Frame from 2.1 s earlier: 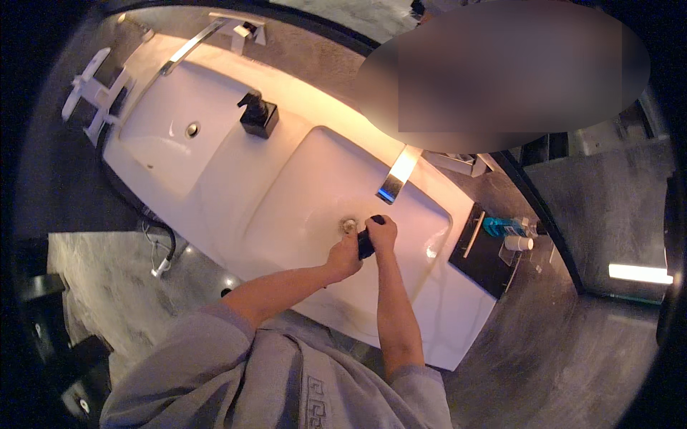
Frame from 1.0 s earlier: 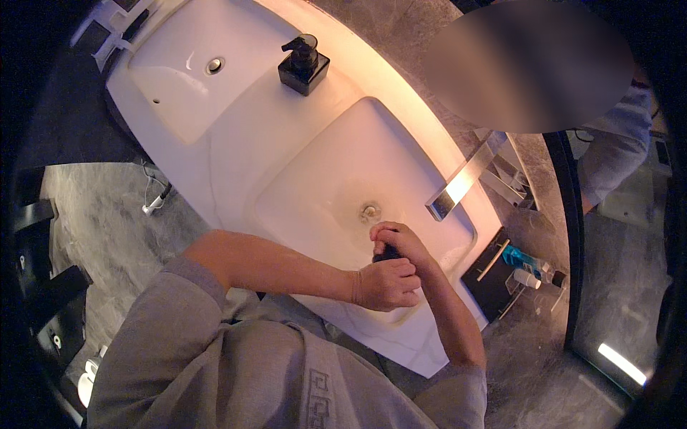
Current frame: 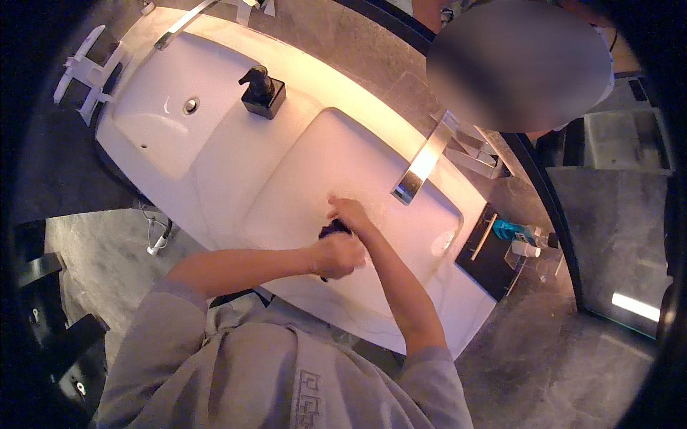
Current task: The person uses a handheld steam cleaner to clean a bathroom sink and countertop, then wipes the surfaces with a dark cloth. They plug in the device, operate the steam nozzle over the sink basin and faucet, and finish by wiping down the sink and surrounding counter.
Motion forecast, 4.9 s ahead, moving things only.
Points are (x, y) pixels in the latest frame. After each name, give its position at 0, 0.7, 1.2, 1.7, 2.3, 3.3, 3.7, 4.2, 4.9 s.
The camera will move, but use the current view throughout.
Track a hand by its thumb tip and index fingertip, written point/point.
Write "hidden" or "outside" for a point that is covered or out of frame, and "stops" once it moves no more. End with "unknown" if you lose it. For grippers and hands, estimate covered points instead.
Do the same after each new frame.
dark purple cloth: (334, 232) (284, 226) (285, 239) (284, 240) (310, 235) (39, 211) (60, 218) (93, 193) (113, 180)
black steam hose with nozzle: (137, 195) (137, 195) (137, 195) (137, 195) (137, 195) (137, 195) (137, 195) (137, 195) (131, 142)
left hand: (352, 257)/(353, 257) (266, 198)/(260, 198) (264, 208)/(257, 208) (260, 209)/(253, 208) (291, 200)/(288, 200) (26, 211)/(31, 208) (49, 209)/(52, 201) (89, 175)/(94, 169) (118, 167)/(117, 140)
right hand: (335, 207)/(334, 214) (361, 236)/(360, 214) (356, 241)/(358, 215) (358, 233)/(363, 213) (365, 235)/(335, 227) (104, 147)/(101, 131) (112, 117)/(118, 111) (96, 101)/(99, 94) (119, 154)/(124, 131)

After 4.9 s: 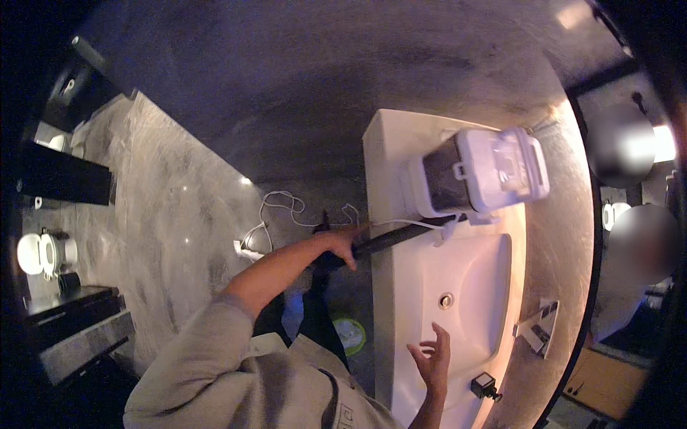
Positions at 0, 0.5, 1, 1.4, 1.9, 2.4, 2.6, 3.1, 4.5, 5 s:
dark purple cloth: (327, 257) (306, 248) (237, 318) (262, 296) (273, 302) (288, 296) (308, 289) (349, 293) (299, 288) (305, 286)
black steam hose with nozzle: (376, 243) (357, 269) (291, 288) (292, 293) (356, 295) (353, 294) (354, 299) (374, 273) stops
white power cord: (311, 218) (311, 218) (276, 281) (312, 285) (332, 302) (354, 258) (349, 267) (397, 207) (396, 235) (414, 256)
left hand: (352, 266)/(368, 221) (345, 275)/(347, 256) (232, 283)/(249, 288) (237, 264)/(257, 258) (306, 302)/(315, 278) (346, 285)/(347, 277) (347, 287)/(341, 283) (419, 268)/(407, 276) (359, 284)/(376, 270) (343, 254)/(353, 236)
right hand: (409, 346)/(428, 327) (331, 286)/(338, 268) (291, 295)/(289, 276) (304, 295)/(303, 276) (329, 308)/(334, 299) (326, 295)/(336, 284) (330, 299)/(340, 285) (288, 284)/(297, 273) (456, 230)/(444, 224) (462, 253)/(455, 256)

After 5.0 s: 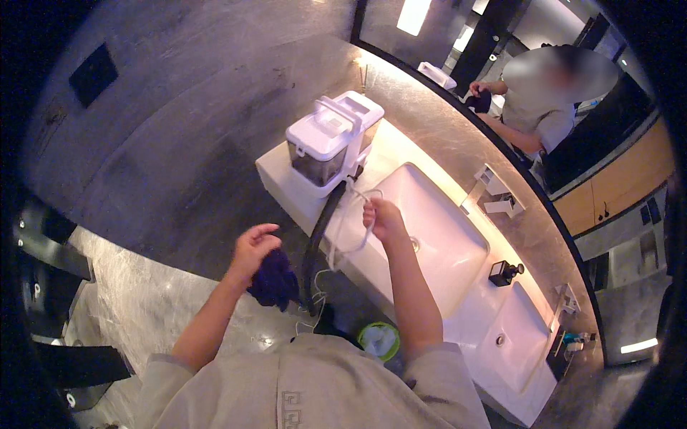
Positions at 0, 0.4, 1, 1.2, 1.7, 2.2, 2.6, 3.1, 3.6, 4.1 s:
dark purple cloth: (274, 280) (265, 144) (279, 145) stops
white power cord: (349, 227) (357, 239) (351, 220) (343, 227) (340, 214) (335, 177) (326, 144) (316, 162) (313, 152) (343, 174)
left hand: (276, 240)/(277, 229) (259, 101)/(252, 102) (346, 202)/(348, 190) (347, 196)/(357, 206) (355, 210)/(358, 208) (365, 145)/(365, 153) (345, 130)/(343, 139) (348, 135)/(351, 150) (336, 134)/(335, 143) (359, 181)/(360, 183)
right hand: (368, 195)/(365, 201) (374, 210)/(363, 215) (358, 189)/(343, 193) (351, 183)/(344, 193) (365, 164)/(359, 177) (315, 266)/(315, 267) (450, 247)/(454, 250) (340, 139)/(353, 144) (368, 223)/(370, 238) (374, 149)/(364, 149)

